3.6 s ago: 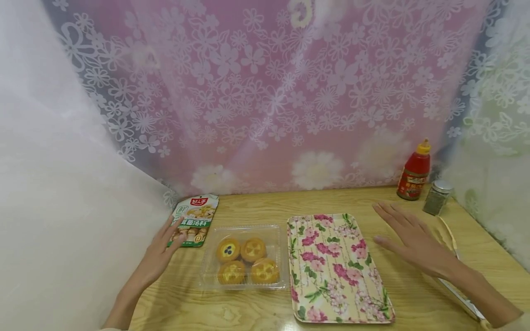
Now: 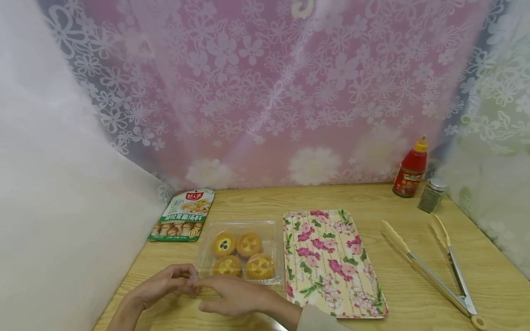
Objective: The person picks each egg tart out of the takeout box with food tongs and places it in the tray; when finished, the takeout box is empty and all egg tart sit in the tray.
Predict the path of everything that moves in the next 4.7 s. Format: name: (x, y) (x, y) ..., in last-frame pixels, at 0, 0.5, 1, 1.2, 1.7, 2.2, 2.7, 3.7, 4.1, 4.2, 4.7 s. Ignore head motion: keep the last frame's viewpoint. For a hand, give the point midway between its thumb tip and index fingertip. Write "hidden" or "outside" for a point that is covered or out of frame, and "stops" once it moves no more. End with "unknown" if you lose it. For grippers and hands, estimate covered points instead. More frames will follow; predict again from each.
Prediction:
left hand: (201, 281) (200, 281) (199, 281) (199, 277) (208, 235) (208, 228) (212, 223) (217, 238) stops
right hand: (202, 294) (202, 294) (200, 294) (199, 287) (201, 271) (219, 251) (261, 207) (287, 191) (289, 200) (289, 201) (287, 205)

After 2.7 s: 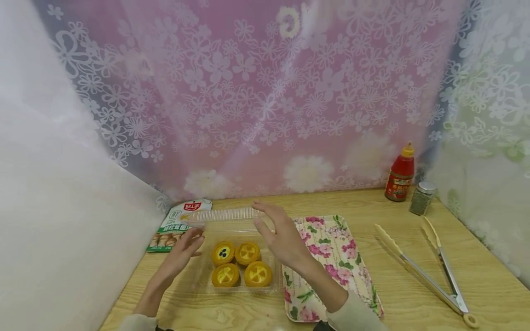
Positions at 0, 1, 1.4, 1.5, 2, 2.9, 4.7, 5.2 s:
metal food tongs with cream tips: (430, 267) (430, 267) (430, 267) (430, 267) (430, 267) (430, 267) (426, 261) (420, 257)
left hand: (211, 231) (215, 246) (215, 244) (215, 244) (216, 244) (206, 248) (210, 258) (210, 259)
right hand: (257, 212) (282, 197) (285, 206) (285, 207) (283, 211) (312, 210) (438, 252) unknown

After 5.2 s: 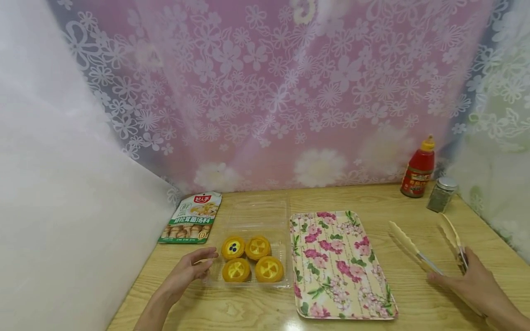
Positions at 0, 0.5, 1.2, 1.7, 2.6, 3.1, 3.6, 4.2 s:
metal food tongs with cream tips: (439, 258) (432, 254) (397, 244) (363, 245) (303, 255) (282, 251) stops

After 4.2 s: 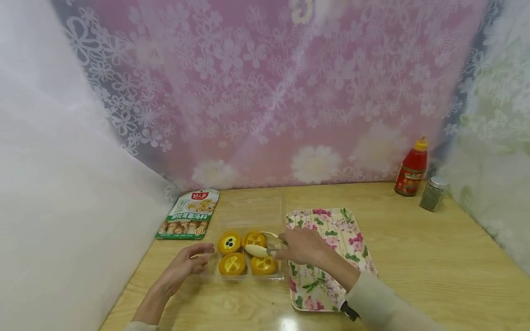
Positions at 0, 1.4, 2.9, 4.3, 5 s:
metal food tongs with cream tips: (276, 245) (310, 230) (328, 233) (288, 238) (265, 243)
egg tart with yellow fruit pieces: (255, 241) (280, 218) (307, 222) stops
right hand: (281, 251) (314, 231) (335, 232) (296, 238) (272, 248)

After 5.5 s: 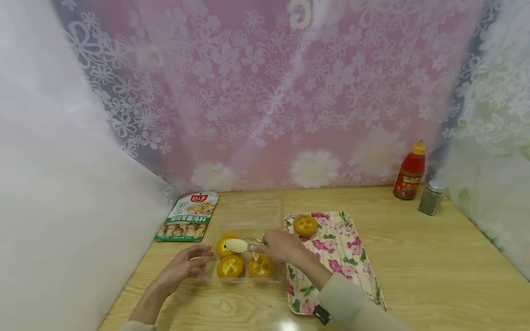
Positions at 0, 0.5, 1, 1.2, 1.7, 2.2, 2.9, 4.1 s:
metal food tongs with cream tips: (254, 245) (249, 246) (252, 243) (253, 239) (275, 236) (316, 224) (359, 226) (359, 228)
egg tart with blueberries: (227, 246) (227, 245) (229, 242) (230, 236) (249, 230) (286, 214) (329, 214) (331, 225)
right hand: (265, 254) (257, 253) (257, 249) (260, 245) (284, 238) (323, 225) (366, 228) (369, 231)

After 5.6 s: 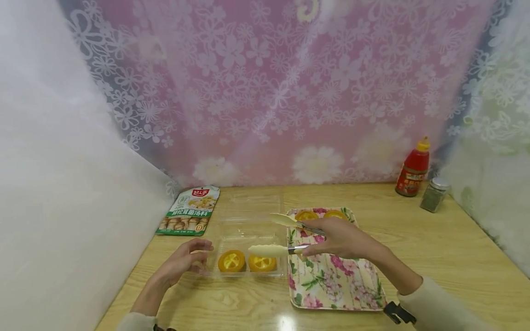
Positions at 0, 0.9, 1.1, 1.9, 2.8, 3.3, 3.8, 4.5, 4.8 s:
metal food tongs with cream tips: (296, 238) (274, 242) (271, 244) (260, 253) (256, 244) (258, 245) (268, 235) (311, 227) (324, 230)
egg tart with yellow fruit pieces: (232, 261) (232, 261) (232, 261) (231, 261) (237, 245) (239, 244) (246, 231) (288, 216) (300, 221)
right hand: (306, 237) (282, 241) (280, 244) (267, 254) (264, 245) (266, 252) (275, 243) (320, 231) (332, 236)

